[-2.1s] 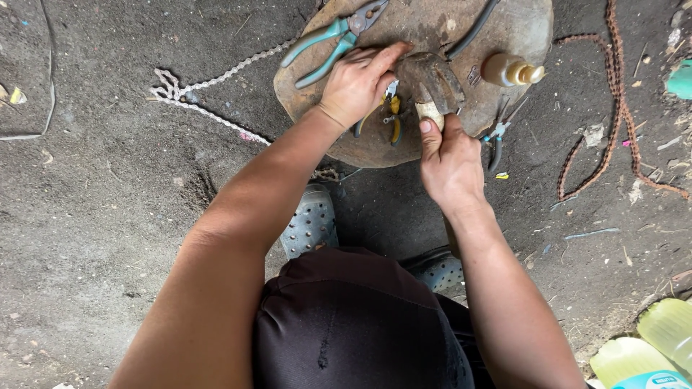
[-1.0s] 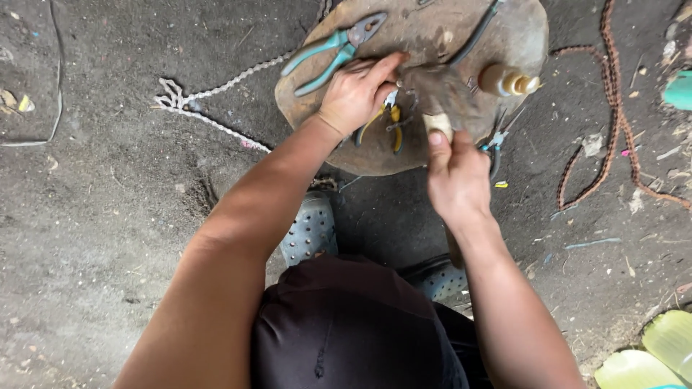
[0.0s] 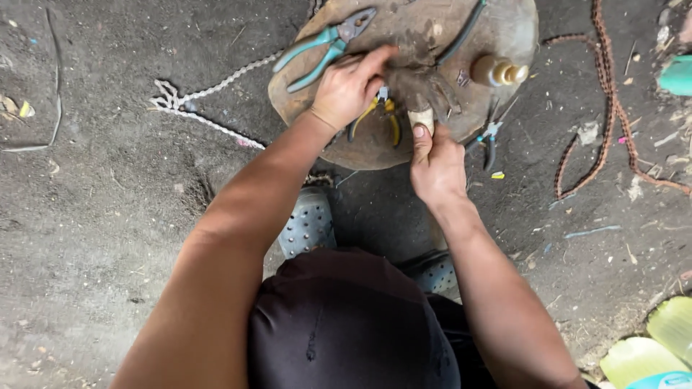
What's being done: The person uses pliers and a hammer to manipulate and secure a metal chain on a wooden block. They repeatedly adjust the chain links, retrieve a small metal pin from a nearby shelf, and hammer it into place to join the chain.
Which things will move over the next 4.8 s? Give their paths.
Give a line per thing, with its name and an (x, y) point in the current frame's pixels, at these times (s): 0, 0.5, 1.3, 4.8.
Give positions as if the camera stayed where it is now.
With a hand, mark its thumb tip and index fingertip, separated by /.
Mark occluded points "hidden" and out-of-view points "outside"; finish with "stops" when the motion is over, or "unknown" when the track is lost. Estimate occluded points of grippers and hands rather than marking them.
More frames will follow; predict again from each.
claw hammer with wooden handle: (423, 128) (463, 184) (449, 186) hidden
short metal pin: (384, 68) (373, 66) (409, 53) hidden
left hand: (384, 74)/(396, 50) (371, 66)/(378, 52) (400, 51)/(406, 54) outside
right hand: (428, 129)/(432, 136) (453, 183)/(469, 185) (490, 313)/(495, 286) outside

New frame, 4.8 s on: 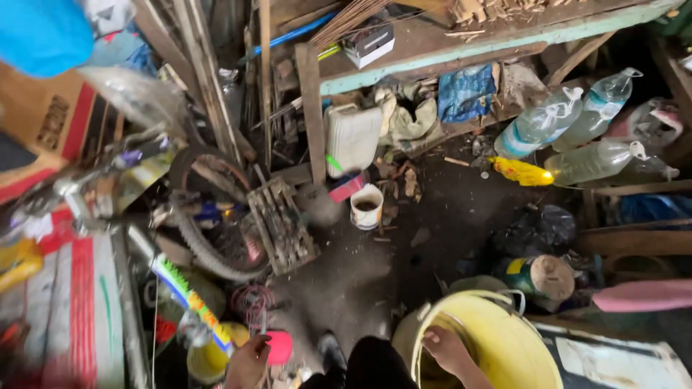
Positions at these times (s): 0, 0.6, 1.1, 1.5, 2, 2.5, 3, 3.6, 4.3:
steel nail: hidden hidden hidden hidden hidden (391, 63) (317, 50) (198, 203) outside
left hand: (270, 346)/(272, 336) (355, 128)/(349, 135) (364, 70)/(351, 67) (346, 43)/(336, 47) (348, 39)/(335, 50) (354, 82)/(345, 87) (318, 44)/(306, 38) (193, 195)/(182, 199) outside
right hand: (422, 339)/(430, 344) (379, 112)/(382, 102) (375, 86)/(376, 62) (379, 68)/(377, 61) (382, 57)/(383, 58) (398, 60)/(399, 56) (328, 55)/(325, 52) (227, 214)/(231, 218) outside

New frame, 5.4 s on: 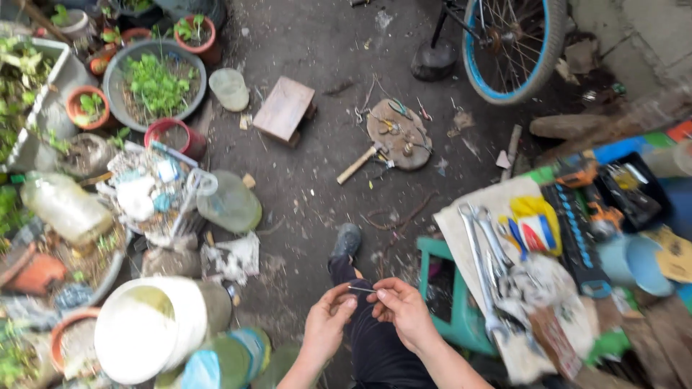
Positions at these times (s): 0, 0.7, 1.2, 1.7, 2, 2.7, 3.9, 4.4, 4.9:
claw hammer with wooden handle: (359, 163) (359, 163) (359, 163) (365, 164) (364, 166) (351, 144) (380, 147) (380, 150) (372, 157)
steel nail: (361, 289) (390, 60) (402, 71) (413, 122) (426, 104) hidden (387, 164) (389, 165) (393, 150)
left hand: (354, 297)/(352, 284) (392, 58)/(395, 67) (399, 70)/(400, 74) (407, 122)/(407, 125) (422, 105)/(424, 109) unknown
right hand: (378, 290)/(375, 289) (411, 166)/(408, 166) (349, 135)/(348, 142) (351, 165)/(359, 172) (361, 171)/(364, 175) (344, 144)/(345, 152) (379, 148)/(376, 154) (378, 149)/(374, 156) (371, 158)/(365, 161)

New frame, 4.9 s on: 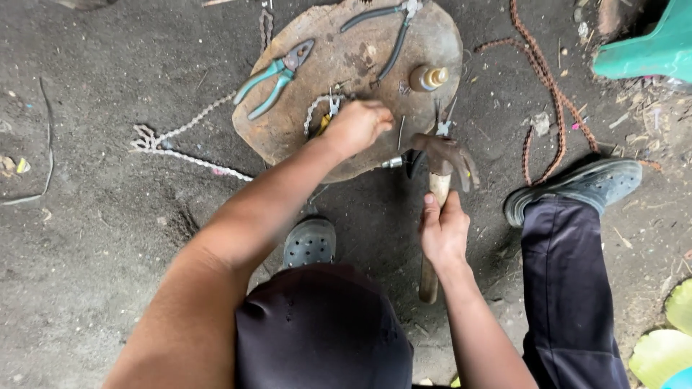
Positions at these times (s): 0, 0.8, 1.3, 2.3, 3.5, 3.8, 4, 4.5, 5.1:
claw hammer with wooden handle: (438, 197) (407, 213) (403, 205) (404, 203) (389, 153) (360, 131) (366, 129) (374, 127) (386, 137)
steel nail: (371, 117) (323, 100) (330, 88) (337, 86) (346, 92) (350, 93) (353, 93) (350, 90) (356, 93)
left hand: (392, 126)/(387, 125) (317, 99)/(319, 93) (326, 91)/(331, 91) (336, 93)/(336, 88) (339, 98)/(345, 91) (337, 98)/(342, 99) (340, 100)/(350, 92) stops
right hand: (431, 196)/(432, 208) (391, 206)/(401, 218) (390, 207)/(399, 220) (399, 207)/(405, 219) (401, 162)/(423, 160) (371, 137)/(394, 142) (378, 136)/(401, 132) (383, 136)/(406, 132) (389, 146)/(414, 143)

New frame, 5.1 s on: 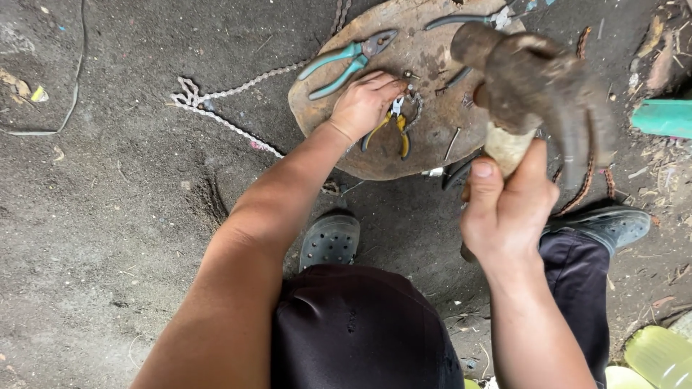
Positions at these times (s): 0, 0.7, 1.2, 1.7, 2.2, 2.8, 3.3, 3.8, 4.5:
claw hammer with wooden handle: (504, 151) (458, 137) (462, 146) (498, 167) (462, 140) (456, 129) (469, 165) (444, 142) (472, 157)
right hand: (475, 156)/(491, 156) (447, 147)/(463, 149) (448, 153)/(461, 155) (467, 167)/(475, 164) (448, 144)/(465, 145) (439, 144)/(454, 157) (459, 167)/(463, 176) (435, 147)/(448, 156) (463, 159)/(476, 171)

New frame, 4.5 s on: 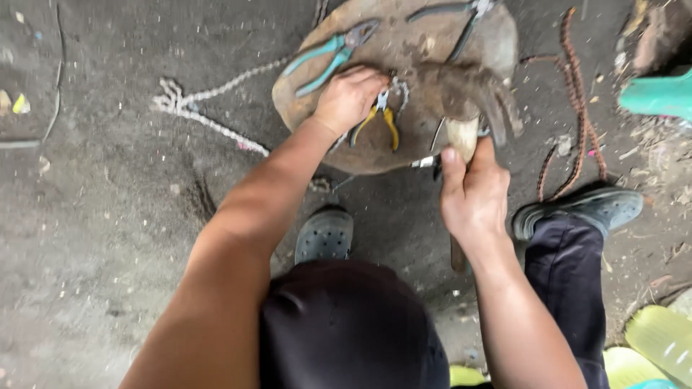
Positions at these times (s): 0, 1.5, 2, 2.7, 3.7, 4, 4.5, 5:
claw hammer with wooden handle: (462, 144) (429, 170) (429, 170) (429, 170) (430, 169) (433, 169) (464, 136) (433, 118)
left hand: (384, 82)/(391, 78) (398, 146)/(380, 118) (391, 144)/(384, 117) (387, 70)/(386, 57) (395, 73)/(393, 69) (391, 72)/(392, 70) (395, 79)/(394, 77) (390, 75)/(384, 85)
right hand: (452, 146)/(467, 158) (420, 171)/(434, 171) (420, 171)/(432, 172) (419, 171)/(431, 174) (420, 171)/(431, 172) (422, 171)/(432, 174) (448, 146)/(468, 140) (422, 132)/(441, 127)

